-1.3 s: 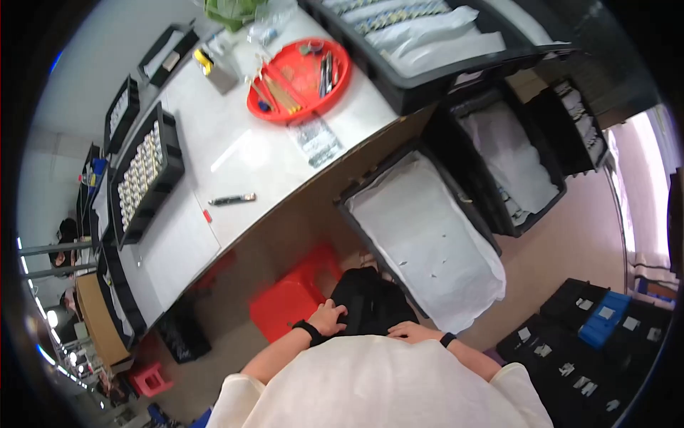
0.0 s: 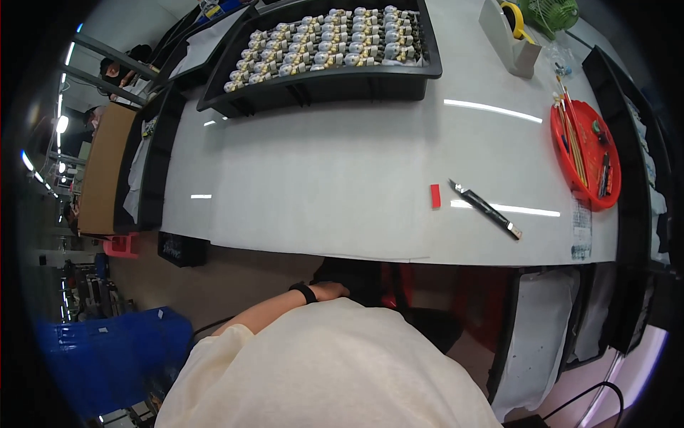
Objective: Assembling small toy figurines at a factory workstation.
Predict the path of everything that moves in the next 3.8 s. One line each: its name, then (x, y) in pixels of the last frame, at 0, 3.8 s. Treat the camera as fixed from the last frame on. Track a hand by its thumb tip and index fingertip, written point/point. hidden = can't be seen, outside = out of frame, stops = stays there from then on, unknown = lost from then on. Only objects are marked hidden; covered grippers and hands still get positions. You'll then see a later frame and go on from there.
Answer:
left hand: (346, 298)/(346, 299) (298, 288)/(309, 279)

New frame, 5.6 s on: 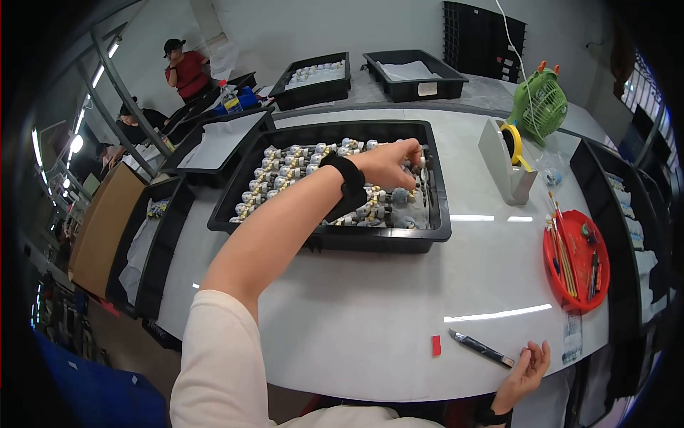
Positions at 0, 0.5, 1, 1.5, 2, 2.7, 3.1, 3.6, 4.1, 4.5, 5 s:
handful of blue-haired figurines: (406, 195) (411, 203) (411, 204) (408, 202) (367, 315) (367, 285) stops
pair of blue-haired figurines: (404, 153) (404, 153) (404, 153) (404, 153) (404, 153) (410, 154) (408, 146) (342, 265) (314, 302) stops
handful of blue-haired figurines: (371, 200) (371, 200) (371, 200) (371, 200) (371, 200) (371, 200) (371, 200) (371, 200) (379, 204) (384, 206) (387, 203)
left hand: (409, 186)/(416, 164) (413, 232)/(419, 194) (412, 229)/(422, 201) (397, 215)/(412, 186) (341, 334)/(378, 317) (414, 172)/(417, 146) (407, 175)/(411, 145) (328, 271)/(359, 248) (364, 238)/(374, 214) (369, 226)/(389, 190) (373, 232)/(395, 195)
right hand: (529, 355)/(545, 341) (532, 351)/(545, 339) (530, 349)/(539, 339) (528, 348)/(534, 339) (528, 349)/(534, 340) (523, 355)/(529, 349) (526, 355)/(530, 349) (528, 349)/(533, 341) stops

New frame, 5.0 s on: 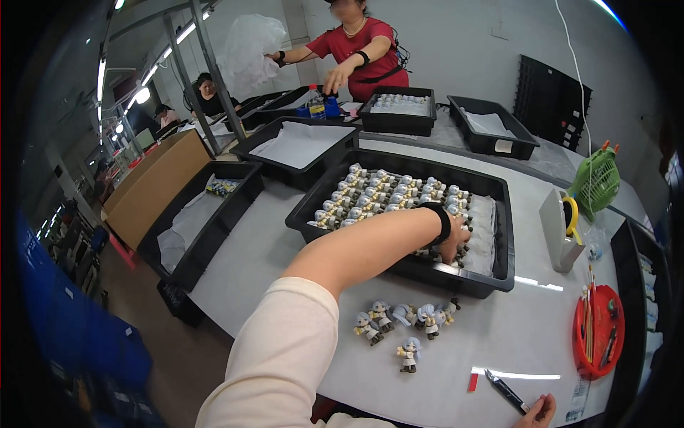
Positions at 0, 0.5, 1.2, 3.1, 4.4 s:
handful of blue-haired figurines: (455, 246) (460, 239) (450, 192) (385, 293) (385, 293)
handful of blue-haired figurines: (456, 205) (456, 205) (456, 205) (466, 236) (353, 332)
left hand: (441, 269)/(465, 240) (446, 260)/(468, 242) (437, 228)/(458, 200) (453, 244)/(463, 223) (346, 339)/(358, 326)

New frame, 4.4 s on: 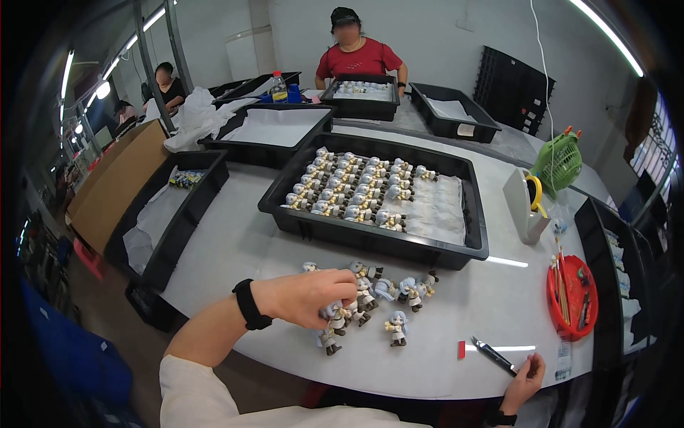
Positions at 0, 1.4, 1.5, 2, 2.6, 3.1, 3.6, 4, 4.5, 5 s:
handful of blue-haired figurines: (338, 312) (352, 269) (354, 269) (352, 275) stops
left hand: (331, 320)/(342, 305) (366, 287)/(373, 265) (366, 283)/(372, 261) (356, 260)/(357, 244) (350, 250)/(350, 237) (346, 243)/(346, 229) (344, 244)/(345, 229) (340, 242)/(345, 229) (342, 242)/(347, 229) (347, 244)/(351, 230)
right hand: (528, 361)/(534, 354) (367, 185)/(371, 192) (367, 185)/(370, 196) (364, 186)/(365, 202) (362, 190)/(363, 204) (361, 189)/(362, 204) (361, 190)/(364, 205) (361, 190)/(364, 204) (363, 191)/(364, 202) (370, 117)/(382, 109)

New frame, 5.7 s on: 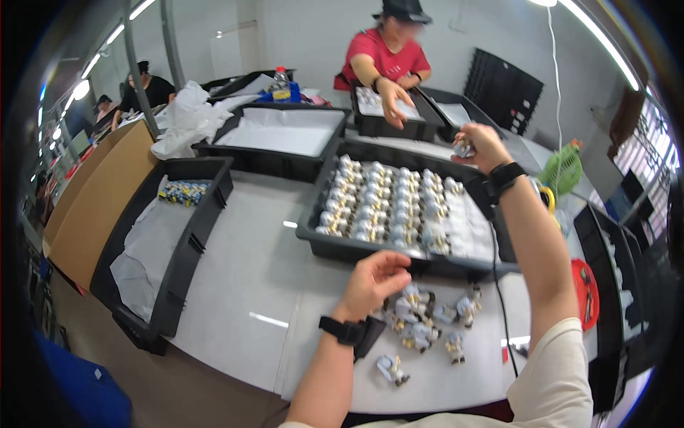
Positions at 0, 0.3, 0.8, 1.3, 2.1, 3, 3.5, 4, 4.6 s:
blue-haired toy figurine: (463, 146) (546, 278) (505, 367) (483, 358) (483, 360) (486, 361) (489, 362) (484, 358) (483, 358)
left hand: (407, 279)/(409, 263) (407, 266)/(406, 256) (477, 369)/(480, 349) (480, 348)/(485, 337) (476, 348)/(480, 343) (481, 351)/(478, 349) (484, 356)/(485, 343) (476, 353)/(485, 339) (477, 353)/(481, 339)
right hand: (461, 128)/(457, 130) (544, 273)/(541, 260) (505, 379)/(513, 367) (481, 371)/(485, 358) (481, 378)/(490, 366) (500, 366)/(492, 361) (484, 377)/(504, 360) stops

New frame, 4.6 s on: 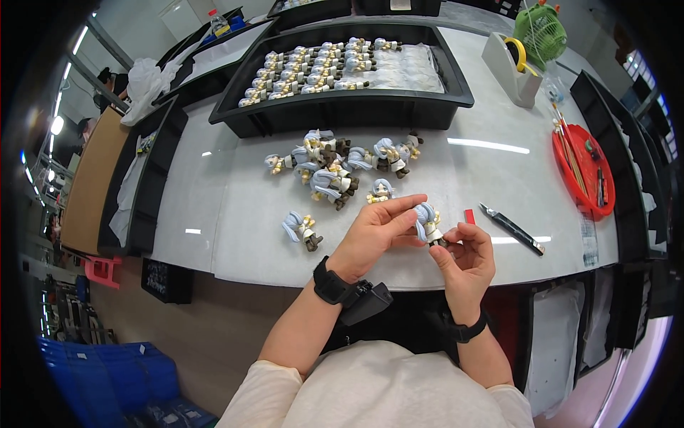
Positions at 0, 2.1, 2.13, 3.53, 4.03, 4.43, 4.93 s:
blue-haired toy figurine: (430, 224) (460, 294) (467, 298) (533, 318) hidden hidden hidden
blue-haired toy figurine: (381, 193) (381, 193) (381, 193) (381, 193) (381, 193) (386, 204) (404, 218)
left hand: (414, 213)/(425, 198) (444, 288)/(465, 269) (450, 292)/(470, 272) (444, 259)/(453, 255) (444, 290)/(459, 280) (364, 198)/(389, 190) (392, 225)/(407, 195)
right hand: (433, 250)/(459, 225) (463, 309)/(469, 284) (472, 312)/(481, 288) (523, 321)/(528, 319) (529, 313)/(539, 307) (512, 284)/(480, 289) (416, 239)/(418, 225)

